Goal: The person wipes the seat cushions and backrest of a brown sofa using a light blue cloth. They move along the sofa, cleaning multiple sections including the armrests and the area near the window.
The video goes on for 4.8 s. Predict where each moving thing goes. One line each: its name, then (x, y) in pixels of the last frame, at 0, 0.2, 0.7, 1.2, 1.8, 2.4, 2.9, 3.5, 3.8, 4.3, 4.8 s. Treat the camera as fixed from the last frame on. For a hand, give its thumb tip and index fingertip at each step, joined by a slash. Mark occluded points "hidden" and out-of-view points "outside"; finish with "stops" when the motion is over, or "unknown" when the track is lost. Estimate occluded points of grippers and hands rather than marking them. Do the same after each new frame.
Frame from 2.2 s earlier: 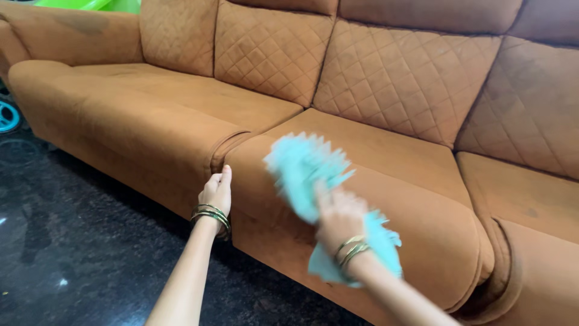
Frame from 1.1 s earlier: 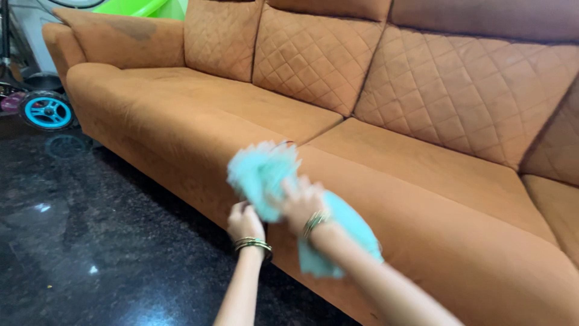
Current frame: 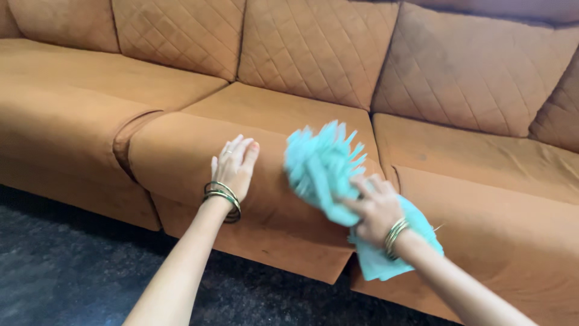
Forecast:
light blue cloth: (348, 199) (319, 251) (417, 170) (534, 203) (447, 118) (420, 137) (546, 159) (507, 159) (507, 159) (497, 175) (467, 118)
left hand: (255, 147)/(251, 140) (256, 147)/(254, 143) (292, 179)/(285, 153) (315, 164)/(307, 163) (403, 169)/(380, 150) (378, 175)/(360, 156) (393, 164)/(362, 149) (408, 145)/(371, 131) (408, 147)/(370, 132) (403, 149)/(370, 135) (401, 148)/(369, 134)
right hand: (360, 221)/(343, 198) (337, 261)/(325, 261) (414, 163)/(400, 141) (511, 169)/(501, 168) (455, 115)/(446, 99) (410, 136)/(408, 128) (546, 146)/(540, 140) (408, 126)/(395, 110) (411, 123)/(402, 124) (479, 171)/(479, 146) (418, 135)/(399, 110)

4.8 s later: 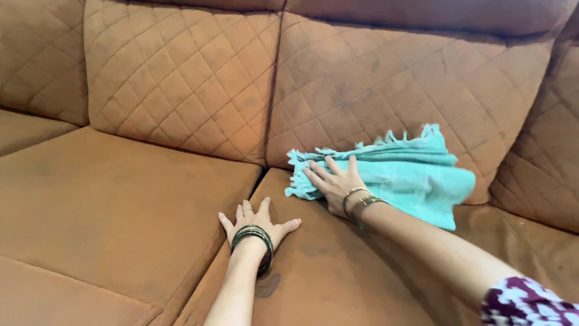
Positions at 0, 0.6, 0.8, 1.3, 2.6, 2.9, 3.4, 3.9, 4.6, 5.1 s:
light blue cloth: (389, 181) (529, 240) (486, 240) (447, 230) outside (571, 271) (553, 288) (477, 263) (458, 241) (384, 212)
left hand: (300, 222)/(263, 196) (291, 219)/(263, 198) (289, 219)/(262, 198) (287, 219)/(262, 199) (321, 228)/(307, 201) (344, 259)/(330, 210) (343, 265)/(324, 215) (358, 273)/(339, 226) (323, 224)/(313, 207) (276, 170)/(276, 186)
right hand: (333, 197)/(303, 162) (497, 210)/(483, 199) (443, 182)/(424, 158) (392, 218)/(371, 189) (516, 228)/(502, 222) (506, 231)/(498, 185) (494, 213)/(478, 203) (387, 192)/(391, 191) (376, 196)/(372, 184) (317, 175)/(316, 169)

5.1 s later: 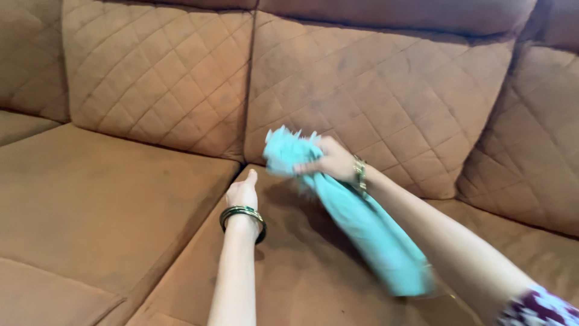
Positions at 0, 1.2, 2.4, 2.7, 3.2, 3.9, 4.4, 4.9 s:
light blue cloth: (348, 208) (286, 246) outside (435, 233) (410, 284) (339, 170) (338, 225) (335, 223)
left hand: (254, 167)/(256, 183) (151, 259)/(142, 240) outside/(46, 294) (238, 283)/(223, 251) (236, 253)/(222, 237) (288, 277)/(257, 244) (219, 264)/(171, 253) outside
right hand: (289, 172)/(290, 167) (252, 250)/(235, 220) outside (422, 210)/(401, 173) (426, 276)/(383, 260) (335, 179)/(325, 147) (331, 229)/(318, 214) (339, 220)/(313, 210)

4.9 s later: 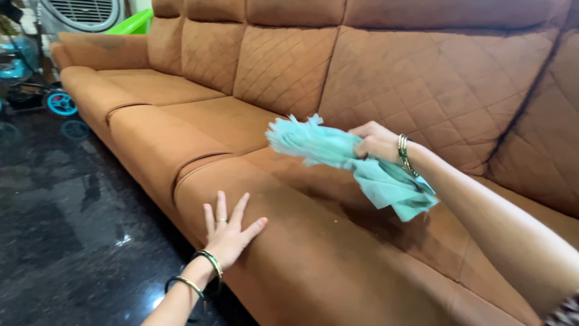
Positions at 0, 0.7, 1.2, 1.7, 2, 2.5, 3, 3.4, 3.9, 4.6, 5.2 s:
light blue cloth: (355, 163) (353, 204) (276, 259) (241, 182) (269, 199) outside (331, 212) (454, 230) (437, 208) outside (327, 273)
left hand: (265, 224)/(244, 196) (231, 220)/(234, 212) (196, 217)/(206, 222) (143, 201)/(147, 216) (165, 211)/(171, 226) (174, 205)/(181, 224) (211, 197)/(208, 200) (313, 280)/(293, 214) (307, 284)/(293, 213) (242, 247)/(250, 214) (216, 217)/(216, 213)
right hand: (356, 158)/(342, 152) (370, 201)/(352, 188) (280, 297)/(255, 260) (241, 168)/(240, 136) (255, 198)/(251, 168) (226, 305)/(210, 300) (345, 190)/(332, 158) (438, 235)/(424, 211) (441, 206)/(423, 172) outside (332, 298)/(301, 263)

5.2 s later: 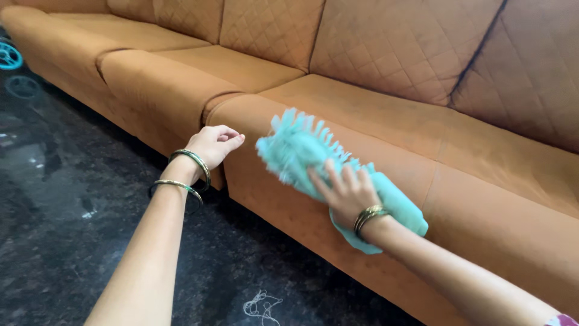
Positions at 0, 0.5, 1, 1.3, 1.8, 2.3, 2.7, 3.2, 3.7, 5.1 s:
light blue cloth: (335, 177) (336, 162) (325, 227) (300, 222) (275, 200) (335, 139) (426, 154) (477, 152) (438, 169) (508, 227)
left hand: (242, 138)/(237, 138) (281, 122)/(269, 116) (253, 130)/(242, 141) (201, 131)/(214, 152) (186, 137)/(196, 157) (231, 103)/(231, 120) (288, 115)/(283, 132) (336, 134)/(322, 136) (333, 141)/(332, 140) (366, 152)/(356, 144)
right hand: (338, 195)/(315, 170) (338, 161)/(313, 142) (313, 235)/(299, 219) (290, 211)/(272, 196) (259, 209)/(250, 199) (317, 148)/(308, 115) (422, 160)/(416, 138) (473, 152)/(459, 127) (428, 163)/(415, 132) (507, 189)/(496, 178)

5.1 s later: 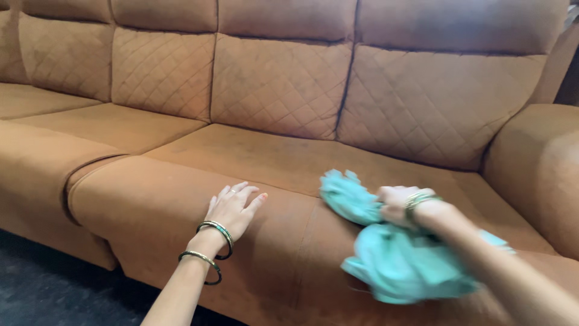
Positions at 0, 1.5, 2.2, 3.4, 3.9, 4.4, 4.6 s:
light blue cloth: (398, 245) (391, 176) (340, 177) (360, 184) (364, 173) (417, 211) (461, 224)
left hand: (263, 198)/(256, 190) (291, 149)/(276, 155) (291, 149)/(280, 159) (315, 154)/(308, 163) (314, 154)/(308, 164) (315, 157)/(308, 165) (318, 159)/(310, 165)
right hand: (388, 210)/(381, 201) (390, 152)/(382, 135) (313, 159)/(305, 147) (341, 155)/(345, 156) (333, 162)/(332, 140) (399, 185)/(411, 182) (442, 193)/(447, 196)

